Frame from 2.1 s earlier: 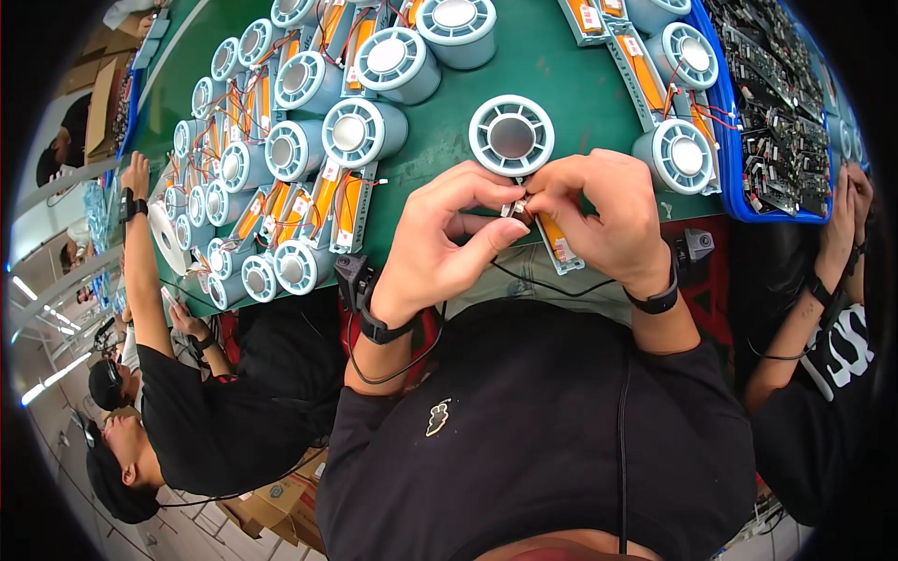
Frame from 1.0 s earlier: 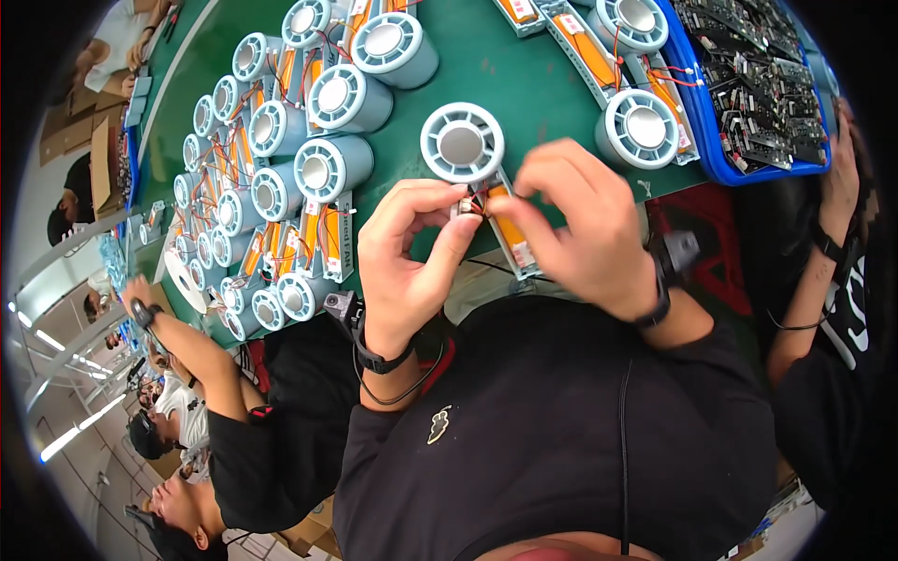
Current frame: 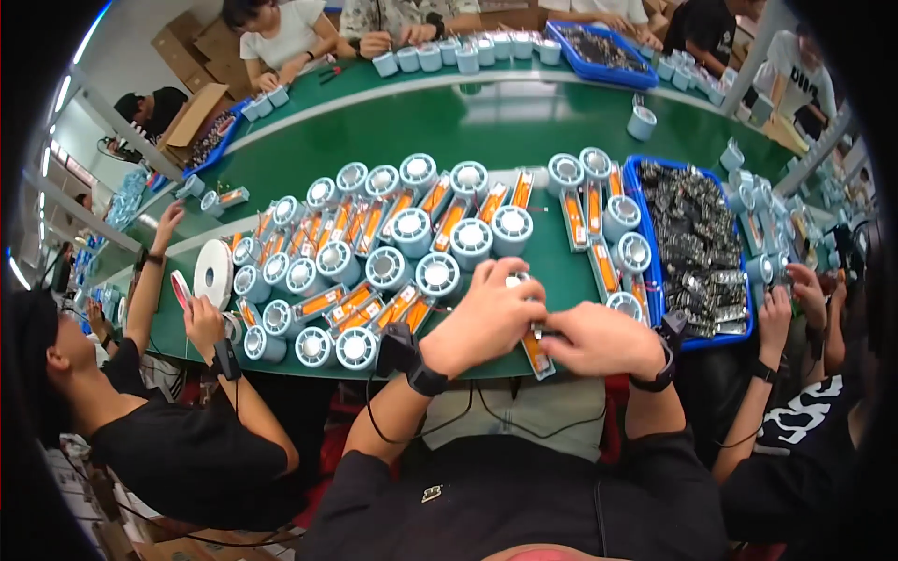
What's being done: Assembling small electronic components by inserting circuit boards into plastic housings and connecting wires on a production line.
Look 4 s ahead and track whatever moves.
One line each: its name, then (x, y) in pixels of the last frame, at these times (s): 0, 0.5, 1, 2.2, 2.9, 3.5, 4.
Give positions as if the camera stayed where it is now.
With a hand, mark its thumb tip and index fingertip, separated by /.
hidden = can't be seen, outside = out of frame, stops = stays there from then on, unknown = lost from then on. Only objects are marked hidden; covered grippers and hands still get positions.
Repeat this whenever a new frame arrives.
light blue fan housing with battery: (526, 316) (527, 301) (522, 302) (523, 307) (501, 137) (447, 121) (447, 121)
black circuit board: (542, 330) (553, 304) (552, 316) (542, 325) (527, 141) (462, 115) (462, 115)
light blue fan housing with battery: (222, 201) (222, 201) (222, 201) (222, 201) (222, 201) (292, 173) (492, 303)
left hand: (522, 322)/(536, 312) (534, 316)/(534, 308) (521, 319)/(525, 313) (508, 312)/(514, 313) (469, 157)/(478, 151) (293, 187)/(300, 162) (476, 302)/(499, 292)
right hand: (552, 337)/(551, 328) (553, 319)/(557, 304) (553, 329)/(549, 309) (555, 331)/(542, 313) (585, 335)/(549, 327) (677, 319)/(665, 317) (676, 244)/(677, 229)

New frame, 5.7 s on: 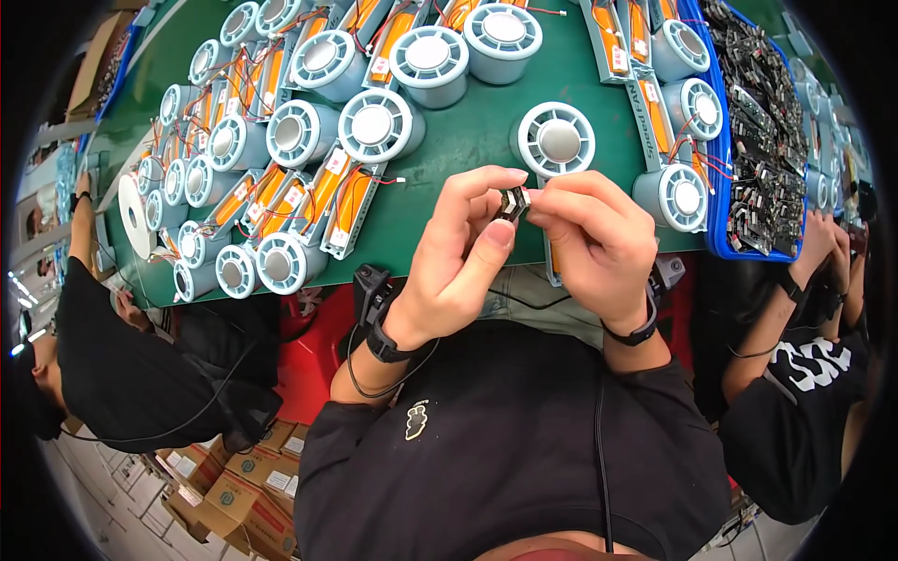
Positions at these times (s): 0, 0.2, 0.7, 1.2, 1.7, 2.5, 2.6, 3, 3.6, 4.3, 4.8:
black circuit board: (511, 205) (513, 202) (520, 208) (528, 223) (494, 213) (516, 210) (518, 209) (528, 212) (539, 224) (539, 234) (520, 214)
left hand: (506, 230)/(515, 180) (511, 225)/(520, 177) (512, 224)/(532, 191) (529, 229)/(545, 218) (519, 218)/(510, 181) (513, 224)/(524, 187) (515, 225)/(526, 188) (520, 225)/(529, 194) (528, 217)/(546, 203) (515, 236)/(544, 206) (523, 238)/(531, 189)
right hand: (534, 210)/(533, 193) (535, 203)/(539, 192) (541, 207)/(549, 205) (544, 204)/(571, 201) (549, 242)/(578, 241) (557, 194)/(549, 190) (553, 198)/(545, 190) (554, 209)/(547, 195) (553, 231)/(550, 214) (554, 211)/(557, 199) (559, 206)/(554, 195)

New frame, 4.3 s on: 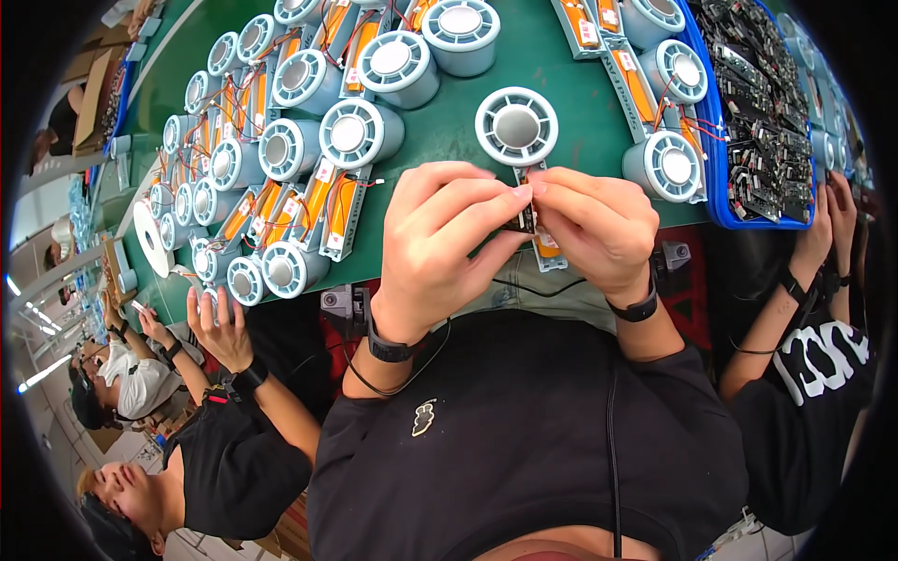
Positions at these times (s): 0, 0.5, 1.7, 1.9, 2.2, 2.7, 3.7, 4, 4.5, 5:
light blue fan housing with battery: (525, 158) (525, 158) (525, 158) (525, 158) (525, 158) (525, 158) (492, 207) (488, 212) (507, 190) (514, 209)
black circuit board: (523, 219) (504, 201) (534, 201) (532, 206) (533, 196) (580, 225) (579, 201) (571, 212) (565, 186) (560, 202)
left hand: (503, 223)/(523, 191) (511, 225)/(510, 175) (547, 232)/(542, 191) (544, 231)/(539, 194) (546, 224)/(542, 196) (563, 237)/(565, 208) (505, 226)/(522, 193) (508, 232)/(535, 200) (547, 199)/(534, 188) (543, 209)/(530, 202)
right hand: (539, 194)/(536, 182) (544, 188)/(534, 178) (548, 193)/(554, 194) (554, 194)/(561, 194) (565, 183)/(573, 185) (576, 250)/(584, 243) (572, 211)/(567, 168) (575, 228)/(575, 188) (572, 196)/(584, 188) (598, 221)/(587, 196)

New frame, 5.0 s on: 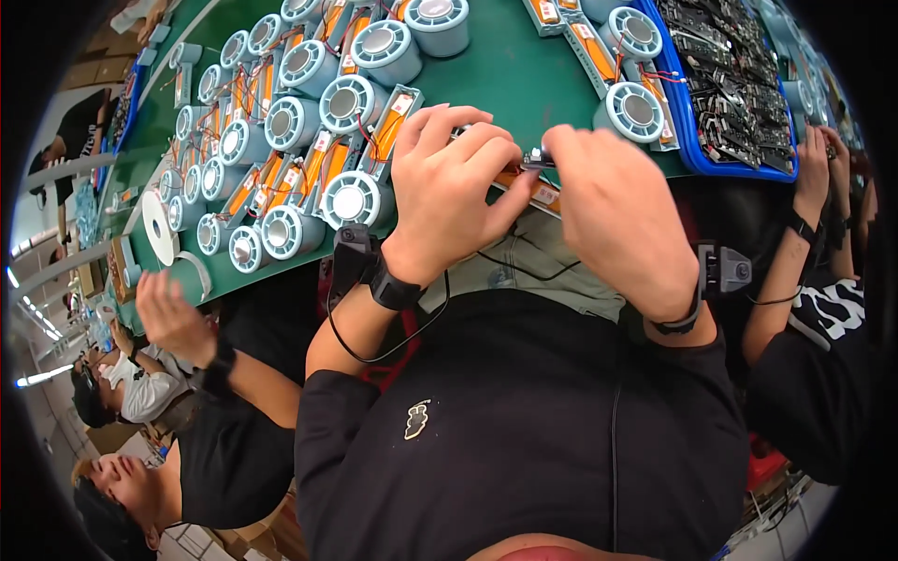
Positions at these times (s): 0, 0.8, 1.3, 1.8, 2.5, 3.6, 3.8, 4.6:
light blue fan housing with battery: (494, 163) (497, 158) (483, 163) (482, 154) (478, 153) outside outside outside
black circuit board: (539, 160) (573, 164) (548, 168) (526, 164) (514, 166) outside outside outside
left hand: (523, 167)/(510, 160) (524, 166)/(523, 156) (488, 175)/(492, 164) (469, 179)/(481, 165) (481, 185)/(488, 175) outside outside outside
right hand: (577, 175)/(563, 152) (563, 170)/(552, 144) (545, 181)/(535, 148) (541, 178)/(537, 147) (537, 183)/(520, 157) (555, 187)/(574, 128) (538, 179)/(535, 142) (697, 137)/(700, 104)

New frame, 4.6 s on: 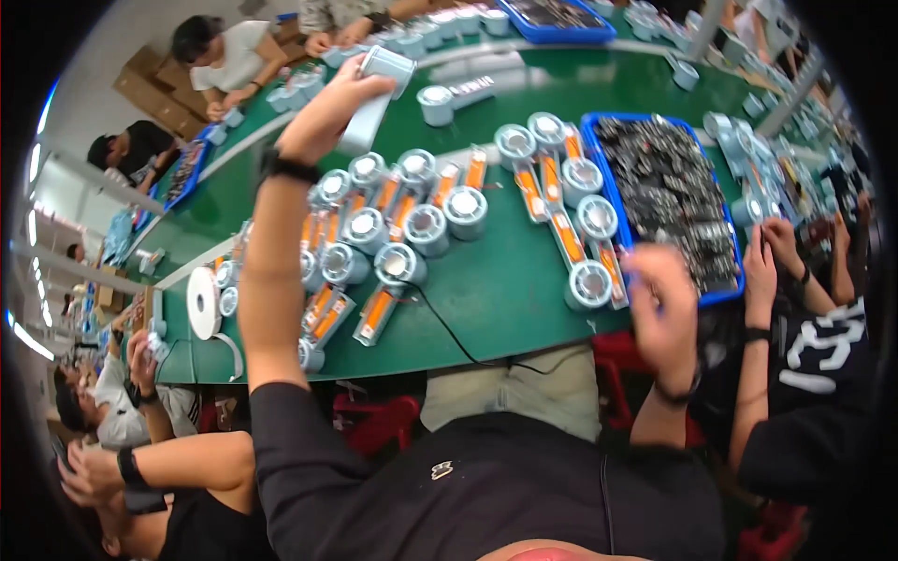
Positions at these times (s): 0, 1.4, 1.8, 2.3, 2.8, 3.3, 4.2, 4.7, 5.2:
light blue fan housing with battery: (373, 95) (485, 288) stops
black circuit board: hidden (706, 172) (464, 372) (464, 343) (458, 331) (466, 314) (480, 320) (473, 308) (465, 323)
left hand: (391, 82)/(380, 60) (482, 380)/(453, 322) (479, 377)/(468, 341) (488, 348)/(470, 310) (476, 333)/(470, 312) (471, 318)/(471, 303) (477, 322)/(483, 314) (467, 316)/(473, 308) (467, 325)/(470, 326)
right hand: (629, 287)/(629, 263) (711, 171)/(716, 173) (474, 369)/(490, 371) (502, 307)/(500, 301) (489, 316)/(489, 302) (482, 311)/(478, 302) (479, 319)/(491, 309) (485, 317)/(481, 310) (473, 324)/(486, 315)

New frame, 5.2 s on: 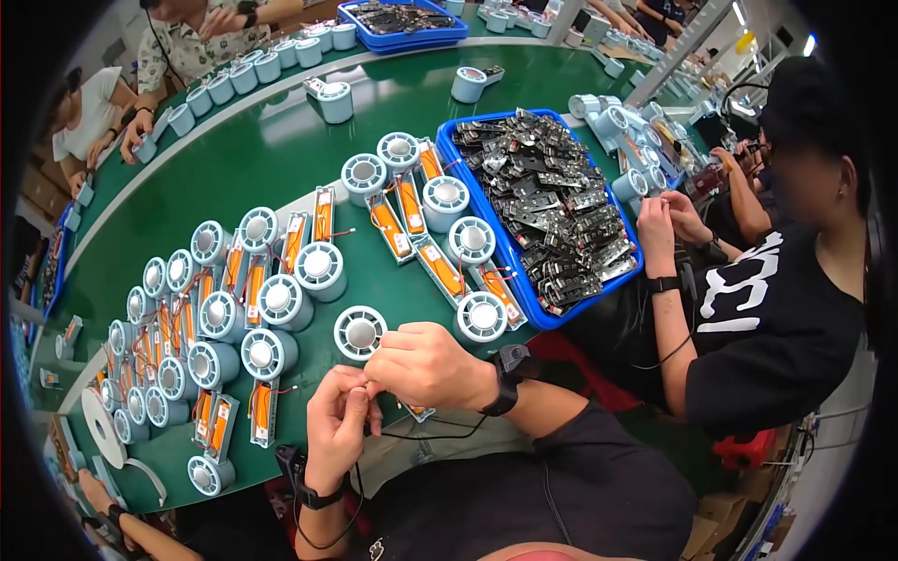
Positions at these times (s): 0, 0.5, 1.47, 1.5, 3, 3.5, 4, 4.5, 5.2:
black circuit board: (362, 388) (346, 392) (361, 389) (361, 388) (388, 384) (376, 388) (352, 373) (346, 356) (344, 357)
right hand: (371, 388)/(382, 376) (373, 385)/(371, 374) (402, 379)/(383, 366) (401, 377)/(381, 364) (392, 383)/(384, 371) (400, 363)/(390, 362) (398, 376)/(385, 373) (402, 382)/(377, 355) (422, 384)/(396, 365)

